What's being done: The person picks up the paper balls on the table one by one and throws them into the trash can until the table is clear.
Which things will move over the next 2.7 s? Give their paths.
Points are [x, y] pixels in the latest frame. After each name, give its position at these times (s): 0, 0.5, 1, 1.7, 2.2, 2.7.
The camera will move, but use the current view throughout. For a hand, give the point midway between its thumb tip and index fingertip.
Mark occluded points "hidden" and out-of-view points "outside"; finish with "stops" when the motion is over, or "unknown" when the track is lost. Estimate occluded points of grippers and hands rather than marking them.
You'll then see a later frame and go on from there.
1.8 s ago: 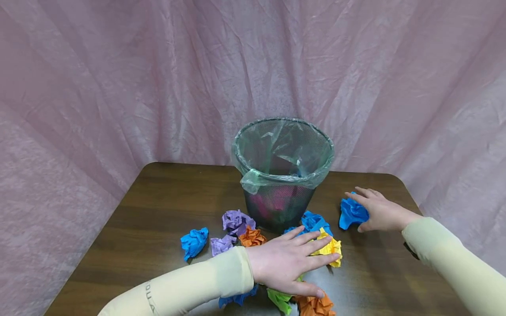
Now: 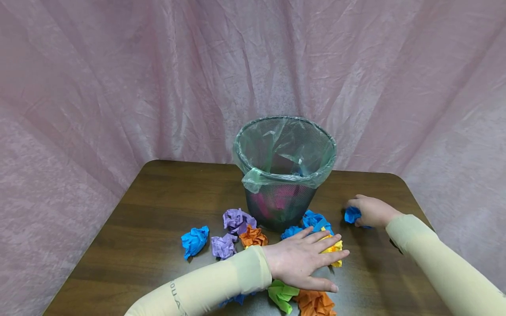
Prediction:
blue crumpled paper ball: [353, 215] [355, 219] [359, 215] [371, 200] [382, 178] [385, 155]
left hand: [340, 268] [341, 269] [340, 266] [345, 263] [347, 269] [346, 259]
right hand: [346, 217] [351, 217] [357, 213] [363, 200] [371, 179] [372, 156]

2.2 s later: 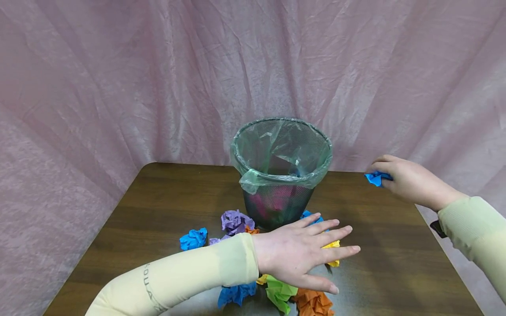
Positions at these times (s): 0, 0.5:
blue crumpled paper ball: [377, 178] [379, 155]
right hand: [366, 179] [367, 156]

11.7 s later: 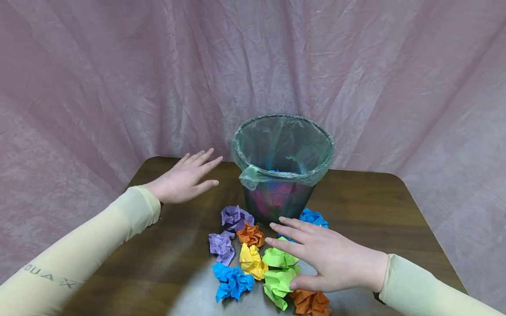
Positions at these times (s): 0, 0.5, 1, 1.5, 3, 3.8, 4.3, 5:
purple crumpled paper ball: [236, 218] [236, 218] [241, 219] [236, 218] [224, 219] [210, 212] [200, 200] [194, 161]
left hand: [219, 170] [232, 215] [242, 222] [235, 219] [223, 217] [211, 211] [202, 198] [199, 160]
right hand: [275, 261] [262, 266] unknown

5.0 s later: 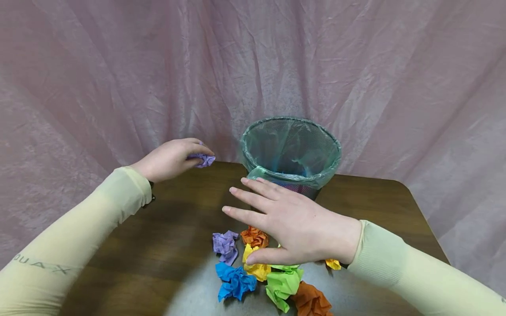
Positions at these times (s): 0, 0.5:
purple crumpled paper ball: [204, 160] [222, 138]
left hand: [207, 160] [222, 138]
right hand: [234, 233] [268, 180]

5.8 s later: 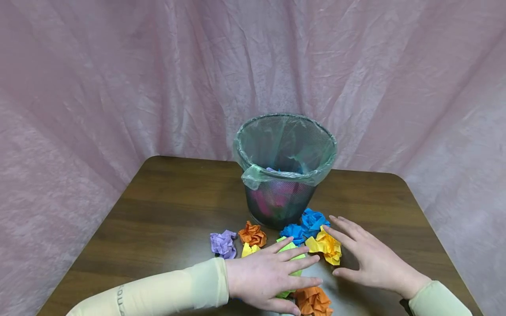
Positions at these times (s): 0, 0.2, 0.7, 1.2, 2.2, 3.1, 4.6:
yellow crumpled paper ball: [325, 247] [325, 247] [325, 247] [323, 248] [336, 260] [336, 265] [352, 245]
right hand: [325, 248] [324, 254] [322, 256] [318, 257] [330, 261] [330, 266] [345, 248]

